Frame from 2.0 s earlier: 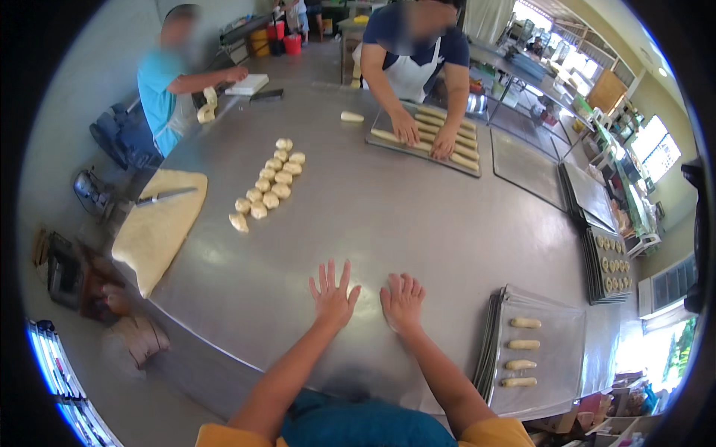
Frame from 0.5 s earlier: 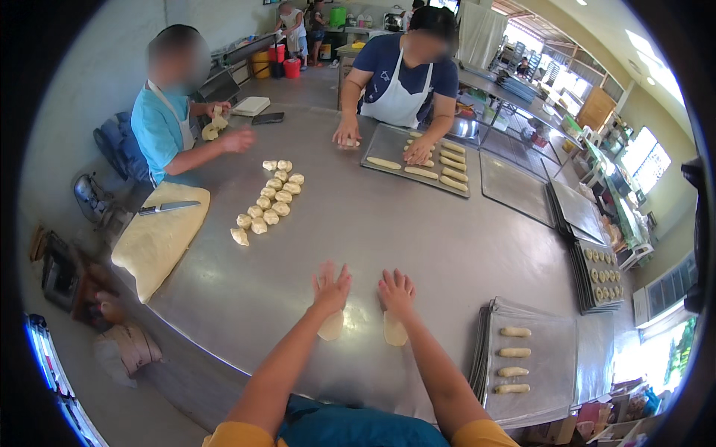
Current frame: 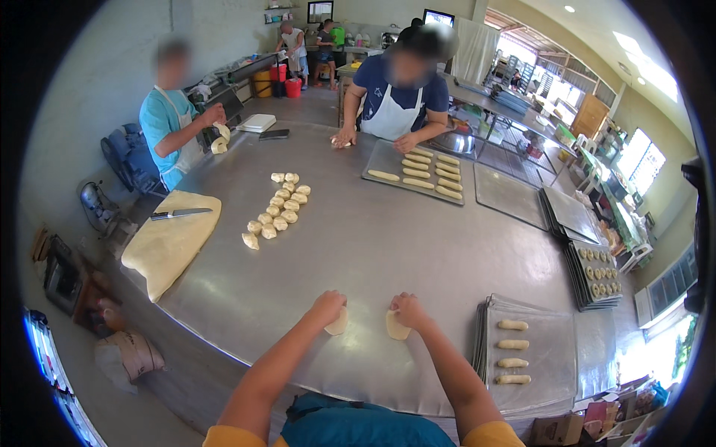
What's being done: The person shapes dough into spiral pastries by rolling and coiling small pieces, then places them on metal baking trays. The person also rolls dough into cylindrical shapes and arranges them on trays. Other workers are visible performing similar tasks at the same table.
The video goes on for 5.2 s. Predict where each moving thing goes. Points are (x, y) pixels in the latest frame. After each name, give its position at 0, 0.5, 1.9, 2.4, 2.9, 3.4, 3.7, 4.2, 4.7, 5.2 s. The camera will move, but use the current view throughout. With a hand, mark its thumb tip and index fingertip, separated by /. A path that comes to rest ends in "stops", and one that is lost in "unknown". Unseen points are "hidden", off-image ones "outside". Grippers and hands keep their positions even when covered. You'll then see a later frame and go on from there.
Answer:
small dough piece: (337, 323) (340, 329) (344, 319) (341, 294) (329, 329) (331, 285) (333, 323) (333, 331) (330, 291) (322, 321)
small dough piece: (397, 325) (396, 329) hidden (406, 305) (395, 343) (398, 295) (390, 324) (386, 334) (391, 300) (388, 350)
left hand: (337, 309)/(342, 306) (341, 330)/(336, 328) (360, 320)/(348, 296) (353, 271)/(342, 254) (350, 348)/(342, 325) (345, 257)/(333, 239) (348, 328)/(339, 305) (352, 331)/(344, 308) (347, 263)/(334, 245) (353, 357)/(345, 332)
right hand: (399, 312)/(392, 308) (401, 326)/(397, 321) (369, 334)/(389, 312) (383, 279)/(403, 267) (366, 351)/(385, 328) (388, 266)/(409, 253) (368, 327)/(389, 306) (364, 344)/(381, 319) (377, 274)/(395, 259) (368, 372)/(379, 349)

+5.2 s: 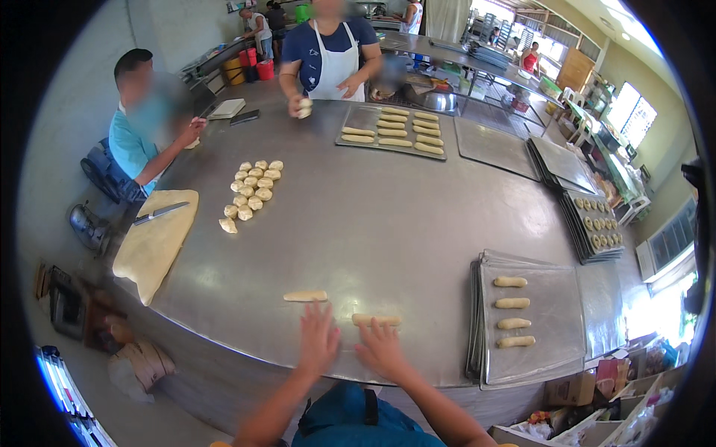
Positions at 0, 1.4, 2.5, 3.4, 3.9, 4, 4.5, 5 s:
small dough piece: (305, 296) (305, 296) (305, 296) (298, 297) (344, 282) (327, 309) (331, 269) (351, 277)
small dough piece: (376, 320) (379, 313) (512, 360) stops
left hand: (340, 331)/(330, 305) (363, 324)/(363, 307) (498, 369)/(502, 358) (310, 373)/(311, 366) (282, 344)/(285, 339) (287, 344)/(291, 339) (282, 343)/(287, 338) (282, 347)/(285, 342)
right hand: (359, 346)/(368, 320) (386, 339)/(382, 329) (521, 359)/(521, 354) (299, 299)/(297, 283) (345, 293)/(351, 278) (332, 306)/(338, 288) (320, 251)/(335, 230) (313, 267)/(331, 246)

